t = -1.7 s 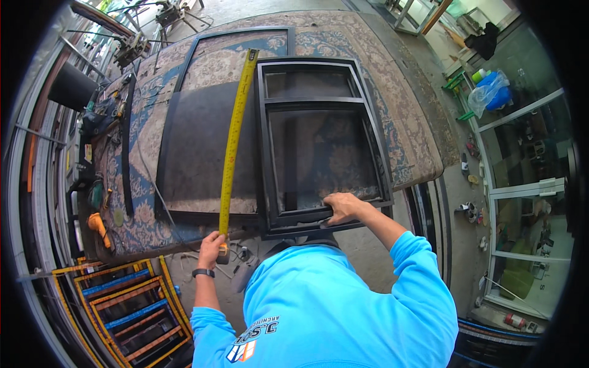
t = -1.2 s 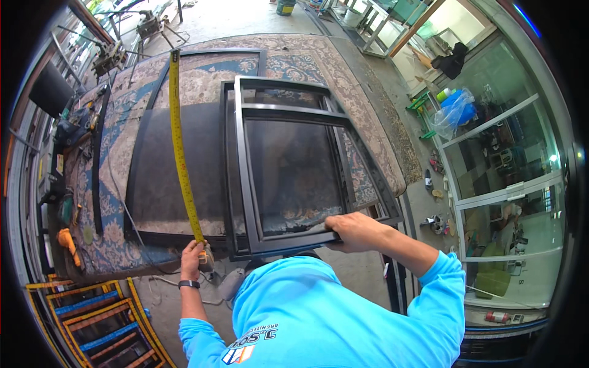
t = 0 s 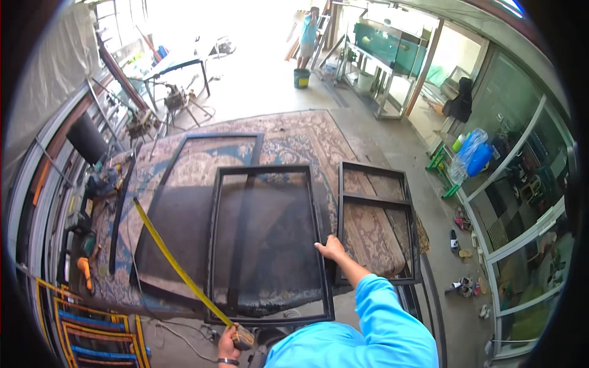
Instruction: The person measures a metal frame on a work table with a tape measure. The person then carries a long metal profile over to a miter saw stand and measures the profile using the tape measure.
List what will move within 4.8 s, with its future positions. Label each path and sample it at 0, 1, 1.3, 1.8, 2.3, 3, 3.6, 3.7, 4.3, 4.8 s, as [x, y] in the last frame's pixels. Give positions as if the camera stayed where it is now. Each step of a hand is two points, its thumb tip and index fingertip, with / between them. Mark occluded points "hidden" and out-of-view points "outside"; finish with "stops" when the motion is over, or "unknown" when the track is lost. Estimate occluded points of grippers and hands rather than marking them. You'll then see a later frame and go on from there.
yellow tape measure: [187, 279] [114, 220] [137, 215] [174, 208] [266, 274] [273, 299] [280, 293] [279, 296] [274, 301] [279, 300]
black rectangular metal frame: [269, 241] [277, 209] [294, 231] [293, 249] [280, 250] stops
left hand: [233, 327]/[236, 325] [171, 283]/[175, 280] [180, 284]/[183, 284] [187, 290]/[191, 289] [202, 307]/[204, 305] [205, 313]/[207, 310] stops
right hand: [320, 245]/[331, 236] [324, 256]/[322, 259] [320, 278]/[318, 281] [295, 292]/[300, 296] [256, 313]/[264, 305] [256, 305]/[254, 308] [276, 298]/[276, 300] [270, 303]/[271, 304] [258, 309]/[262, 298] [256, 308]/[259, 300]

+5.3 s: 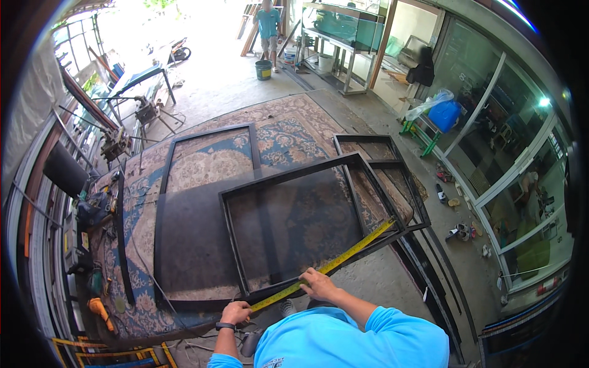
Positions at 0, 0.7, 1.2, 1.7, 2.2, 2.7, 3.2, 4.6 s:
yellow tape measure: [319, 273] [322, 274] [322, 273] [321, 273] [320, 274] [321, 272] [307, 221] [296, 207]
left hand: [250, 311]/[250, 308] [250, 311]/[249, 308] [250, 311]/[250, 308] [251, 311]/[249, 307] [251, 311]/[250, 308] [251, 311]/[249, 308] [262, 303]/[263, 305] [274, 283]/[279, 283]
right hand: [302, 286]/[302, 278] [302, 285]/[304, 280] [302, 286]/[303, 279] [302, 286]/[304, 280] [303, 285]/[303, 279] [302, 286]/[304, 280] [316, 214]/[315, 205] [307, 261]/[307, 260]

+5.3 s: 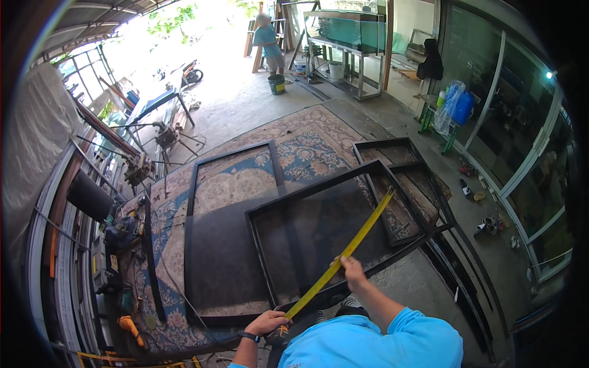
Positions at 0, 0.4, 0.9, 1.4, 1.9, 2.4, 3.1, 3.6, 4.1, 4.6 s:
yellow tape measure: [336, 266] [334, 283] [333, 286] [337, 286] [336, 287] [338, 286] stops
left hand: [287, 320]/[291, 322] [286, 321]/[288, 323] [286, 324]/[287, 325] [290, 323]/[291, 325] [290, 323]/[291, 325] [291, 323]/[291, 325] [272, 321]/[271, 320] stops
right hand: [343, 256]/[337, 259] [340, 274]/[336, 277] [331, 288]/[327, 290] [331, 292]/[328, 295] [331, 293]/[330, 296] [335, 288]/[333, 291] [351, 276]/[348, 282] stops

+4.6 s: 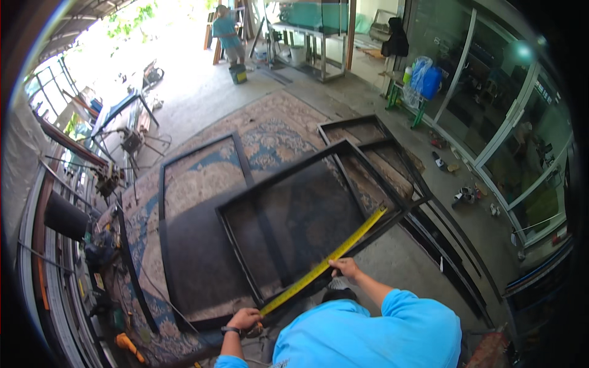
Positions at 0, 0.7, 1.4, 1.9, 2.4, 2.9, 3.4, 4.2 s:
yellow tape measure: [322, 268] [321, 267] [319, 245] [347, 148] [314, 215] [312, 251] [318, 253] [324, 252]
left hand: [261, 317]/[261, 317] [261, 317]/[260, 316] [271, 303]/[274, 303] [340, 183]/[346, 188] [293, 281]/[297, 281] [277, 312]/[280, 311] [281, 312]/[284, 311] [282, 312]/[283, 311]
right hand: [330, 262]/[330, 268] [330, 262]/[329, 268] [333, 259]/[326, 265] [331, 267]/[326, 264] [331, 267]/[327, 265] [319, 259]/[317, 259] stops

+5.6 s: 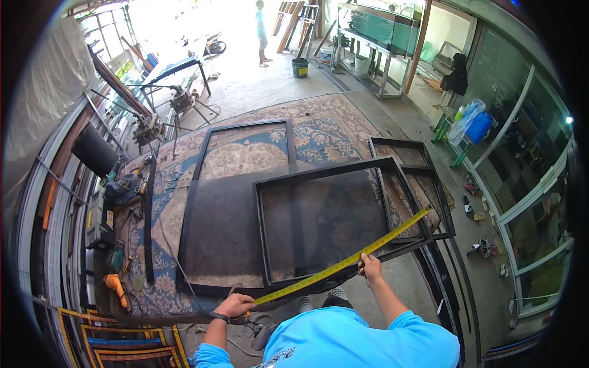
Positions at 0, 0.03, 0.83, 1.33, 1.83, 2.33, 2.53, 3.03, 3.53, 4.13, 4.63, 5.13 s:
yellow tape measure: [341, 266] [341, 266] [342, 266] [341, 268] [339, 269] [332, 267] [330, 267] [331, 269] [320, 270] stops
left hand: [255, 306]/[254, 303] [255, 306]/[254, 303] [256, 306]/[255, 304] [257, 307]/[256, 305] [256, 305]/[256, 303] [236, 298]/[235, 295] [222, 295]/[220, 293] [226, 293]/[222, 295] [235, 289]/[232, 287] stops
right hand: [364, 253]/[362, 257] [362, 254]/[360, 259] [365, 254]/[362, 259] [363, 257]/[360, 262] [364, 256]/[361, 260] [358, 256]/[355, 263] [355, 258]/[351, 264] [357, 262]/[355, 267] [363, 257]/[363, 262] stops

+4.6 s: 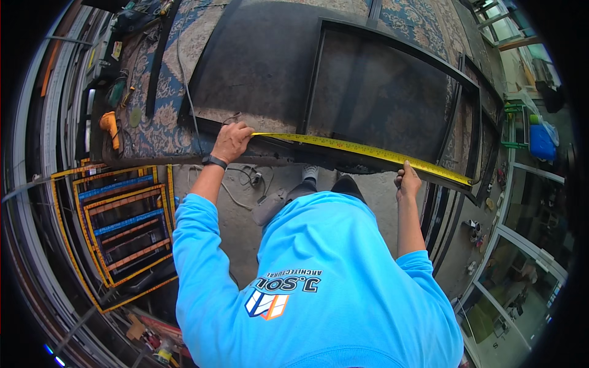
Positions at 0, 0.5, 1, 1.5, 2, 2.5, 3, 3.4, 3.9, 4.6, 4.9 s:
yellow tape measure: [359, 149] [360, 149] [360, 148] [361, 148] [363, 149] [370, 151] stops

